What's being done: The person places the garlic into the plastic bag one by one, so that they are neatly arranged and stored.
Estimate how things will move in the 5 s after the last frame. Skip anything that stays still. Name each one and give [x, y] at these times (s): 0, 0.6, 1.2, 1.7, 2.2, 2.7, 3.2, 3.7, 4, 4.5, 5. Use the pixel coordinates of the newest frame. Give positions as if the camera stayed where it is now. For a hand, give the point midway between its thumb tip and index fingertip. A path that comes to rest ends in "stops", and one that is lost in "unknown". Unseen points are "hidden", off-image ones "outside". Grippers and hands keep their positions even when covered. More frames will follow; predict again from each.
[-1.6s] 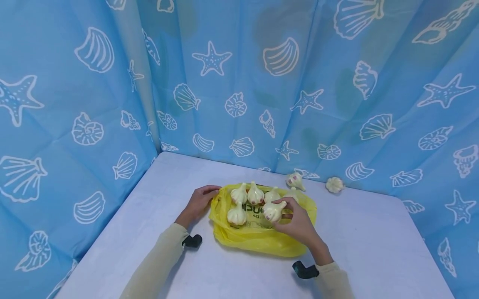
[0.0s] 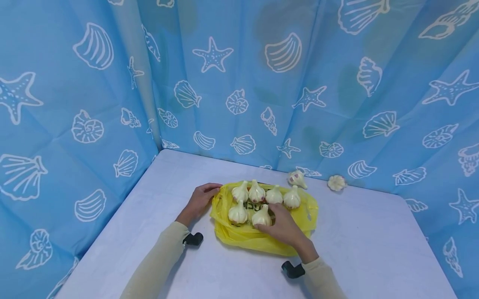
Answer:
right hand: [263, 211] [260, 210] [258, 210] [257, 214] [258, 211] [258, 212] [258, 210] [260, 202] [268, 193] [297, 168] [306, 172]

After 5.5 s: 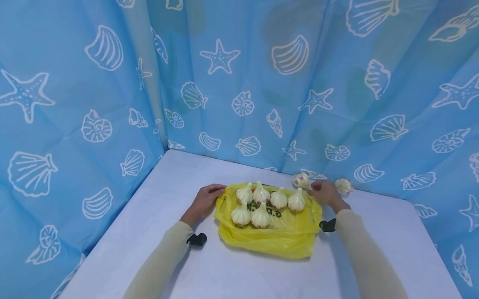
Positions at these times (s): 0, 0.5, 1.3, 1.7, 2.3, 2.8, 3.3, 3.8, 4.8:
white garlic bulb: [302, 180] [303, 181] [311, 183] [317, 189] stops
right hand: [310, 187] [310, 189] [320, 178] [325, 181] [320, 185] [318, 185] stops

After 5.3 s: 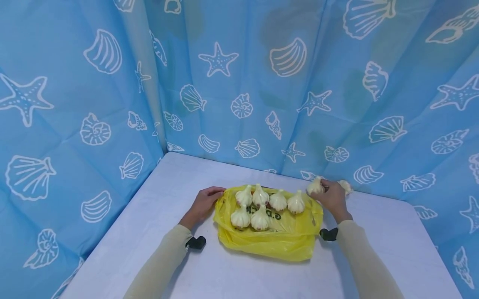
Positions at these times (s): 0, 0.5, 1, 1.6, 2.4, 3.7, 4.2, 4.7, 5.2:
white garlic bulb: [315, 188] [317, 182] [309, 184] [287, 204] [280, 219] stops
right hand: [316, 185] [319, 180] [311, 183] [291, 201] [283, 215] [281, 219] [281, 218] [281, 216] [289, 207]

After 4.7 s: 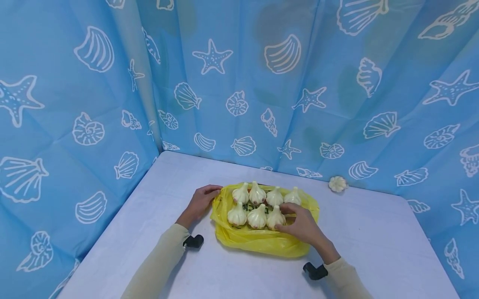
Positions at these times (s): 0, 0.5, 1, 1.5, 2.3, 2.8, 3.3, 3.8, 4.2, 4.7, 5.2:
white garlic bulb: [338, 184] [338, 184] [337, 184] [336, 185] [337, 184] [336, 185] [339, 187] [339, 193] [339, 195] [334, 194] [334, 193]
right hand: [278, 214] [286, 204] [319, 175] [344, 173] [343, 179] [344, 178] [344, 181] [341, 191] [340, 192] [336, 190] [333, 191]

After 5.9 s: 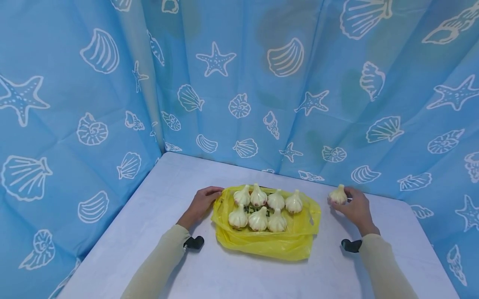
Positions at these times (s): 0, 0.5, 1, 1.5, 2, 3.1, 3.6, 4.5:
white garlic bulb: [338, 196] [337, 195] [329, 193] [313, 202] [301, 212] [296, 222] stops
right hand: [336, 193] [336, 191] [328, 189] [311, 199] [301, 209] [295, 219] stops

